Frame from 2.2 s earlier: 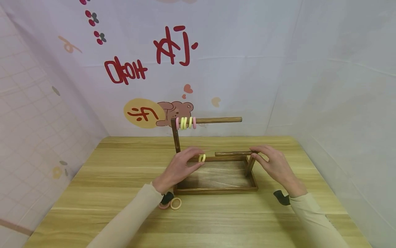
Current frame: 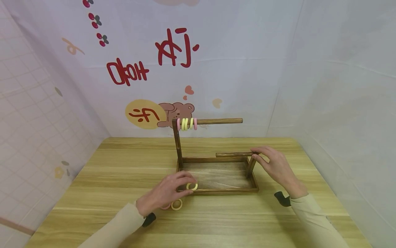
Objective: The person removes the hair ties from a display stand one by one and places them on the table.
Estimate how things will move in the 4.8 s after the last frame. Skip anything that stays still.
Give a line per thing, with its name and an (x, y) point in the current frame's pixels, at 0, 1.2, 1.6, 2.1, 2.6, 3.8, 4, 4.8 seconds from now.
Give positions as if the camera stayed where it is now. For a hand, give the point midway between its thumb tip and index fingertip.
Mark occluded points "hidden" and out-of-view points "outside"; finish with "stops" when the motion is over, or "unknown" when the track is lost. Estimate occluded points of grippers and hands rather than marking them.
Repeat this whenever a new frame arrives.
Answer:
yellow hair tie: (192, 186) (189, 200) (188, 202) (190, 205) stops
left hand: (195, 191) (191, 203) (190, 205) (191, 206) (191, 196) (177, 135) (177, 128) (174, 124)

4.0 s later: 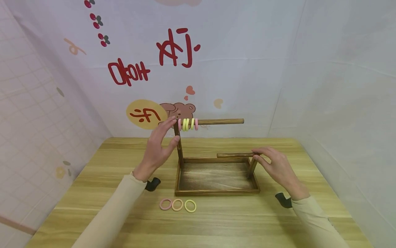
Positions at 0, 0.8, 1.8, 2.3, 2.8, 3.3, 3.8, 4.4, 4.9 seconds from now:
right hand: (255, 155) (255, 155) (217, 137) (201, 128) (198, 124) (195, 124) (195, 125) (195, 124) (200, 123)

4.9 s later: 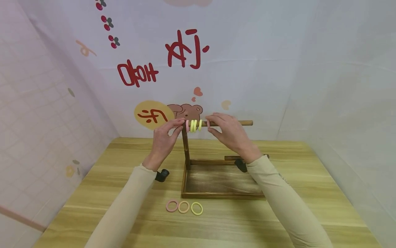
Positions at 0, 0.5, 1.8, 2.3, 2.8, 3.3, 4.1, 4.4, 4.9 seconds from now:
pink hair tie: (209, 125) (214, 124) (223, 124) (226, 125) (229, 124) (232, 124) (238, 124) (240, 124) (243, 124)
right hand: (207, 125) (212, 124) (222, 124) (225, 124) (229, 124) (231, 124) (237, 123) (239, 123) (243, 123)

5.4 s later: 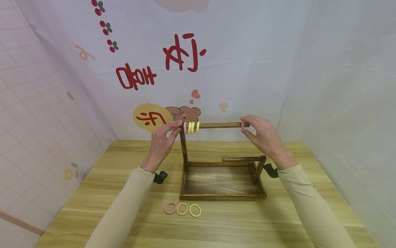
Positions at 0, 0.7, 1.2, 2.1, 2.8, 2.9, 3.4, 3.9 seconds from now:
pink hair tie: (243, 125) (249, 125) (255, 125) (244, 144) (227, 167) (226, 170) (219, 185) (212, 195)
right hand: (242, 125) (249, 125) (256, 125) (243, 144) (226, 167) (225, 172) (217, 187) (211, 198)

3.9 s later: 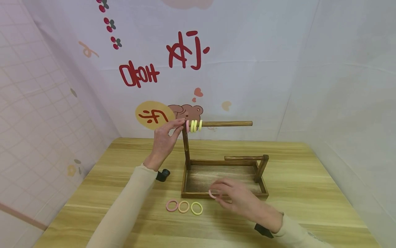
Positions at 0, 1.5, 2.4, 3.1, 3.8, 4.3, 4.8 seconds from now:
pink hair tie: (215, 194) (210, 207) stops
right hand: (214, 196) (207, 211) (208, 207) (208, 177) (205, 147) (204, 131) (204, 128)

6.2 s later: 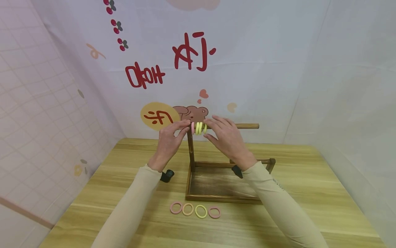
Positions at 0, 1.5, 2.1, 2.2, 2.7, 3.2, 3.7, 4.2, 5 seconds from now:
yellow hair tie: (205, 128) (210, 128) (215, 127) (216, 127) (220, 127) (223, 127) (227, 127) (231, 127) (237, 127)
right hand: (205, 129) (210, 127) (215, 127) (216, 127) (220, 127) (224, 127) (228, 126) (232, 127) (237, 127)

